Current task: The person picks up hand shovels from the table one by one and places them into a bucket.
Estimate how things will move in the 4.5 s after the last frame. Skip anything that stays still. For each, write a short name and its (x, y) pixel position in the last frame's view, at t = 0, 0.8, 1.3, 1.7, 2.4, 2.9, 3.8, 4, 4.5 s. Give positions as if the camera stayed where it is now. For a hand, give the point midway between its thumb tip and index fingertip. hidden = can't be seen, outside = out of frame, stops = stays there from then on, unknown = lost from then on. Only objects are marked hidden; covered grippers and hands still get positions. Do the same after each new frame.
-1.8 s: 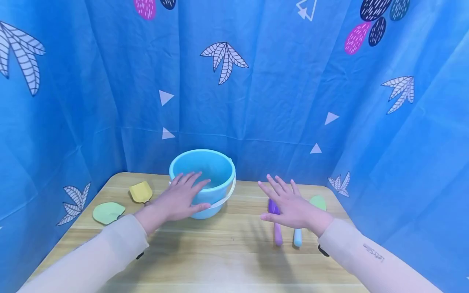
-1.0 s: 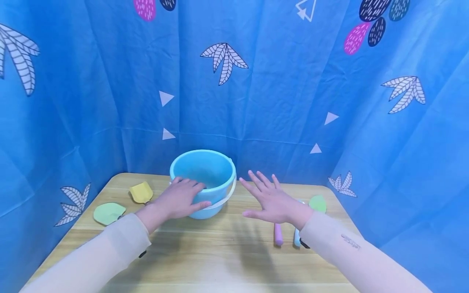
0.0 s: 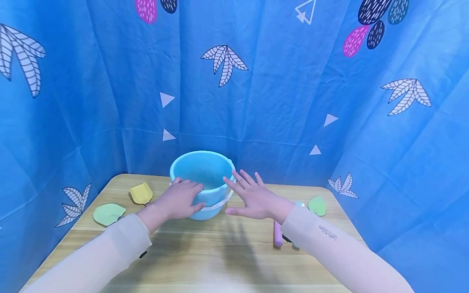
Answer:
right hand: (222, 194) (216, 192) (214, 192) (212, 188) (209, 188) (211, 191) stops

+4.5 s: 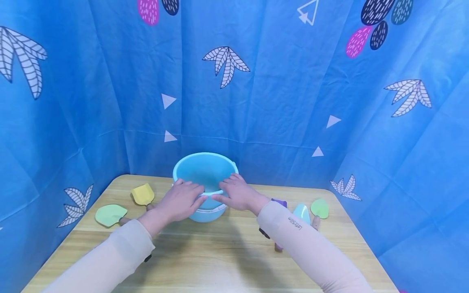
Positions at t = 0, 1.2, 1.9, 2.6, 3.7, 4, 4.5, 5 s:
light blue plastic bucket: (206, 186) (209, 187) (212, 188) (214, 189) (220, 192) (221, 193) (224, 194) (225, 195)
left hand: (202, 199) (204, 201) (206, 202) (208, 204) (214, 208) (215, 208) (218, 210) (219, 210)
right hand: (213, 194) (216, 198) (218, 200) (222, 202) (228, 206) (230, 207) (232, 208) (234, 210)

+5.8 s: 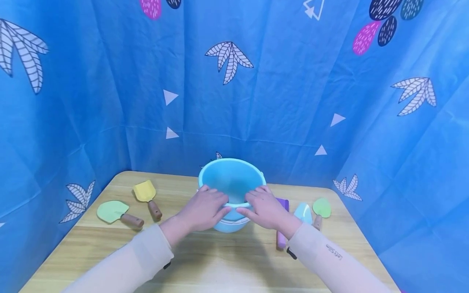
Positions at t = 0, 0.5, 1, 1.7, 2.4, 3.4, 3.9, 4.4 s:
right hand: (239, 211) (240, 212) (241, 214) (240, 217) stops

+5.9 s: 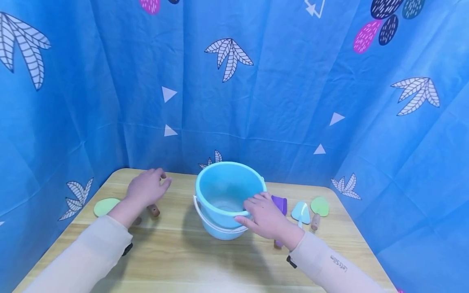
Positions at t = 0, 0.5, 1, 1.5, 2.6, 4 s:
yellow shovel with wooden handle: (152, 210) (152, 210) (152, 210) (147, 200) hidden (148, 194)
left hand: (164, 180) (156, 187) (151, 191) (150, 201) unknown

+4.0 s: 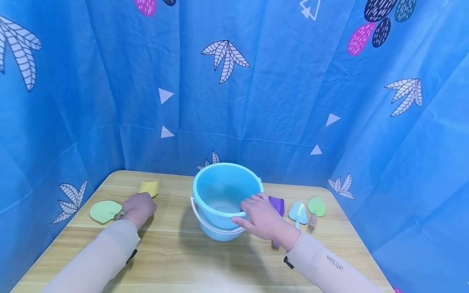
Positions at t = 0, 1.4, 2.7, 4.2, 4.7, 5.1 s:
yellow shovel with wooden handle: (146, 195) (148, 190) (155, 178) (180, 171) (189, 172) (192, 173)
left hand: (143, 209) (138, 202) (146, 189) (165, 180) (174, 180) (178, 181)

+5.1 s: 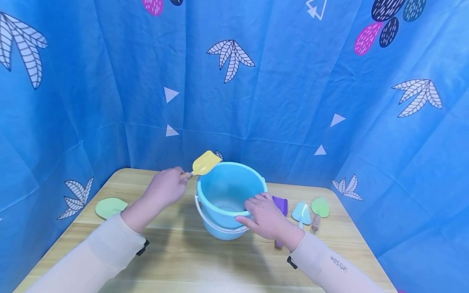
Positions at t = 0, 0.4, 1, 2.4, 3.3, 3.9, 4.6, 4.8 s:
yellow shovel with wooden handle: (197, 169) (200, 172) (207, 175) (218, 175) (227, 180) (231, 186) (233, 190) (233, 190)
left hand: (182, 179) (186, 181) (193, 182) (203, 180) (214, 185) (219, 189) (222, 191) (222, 192)

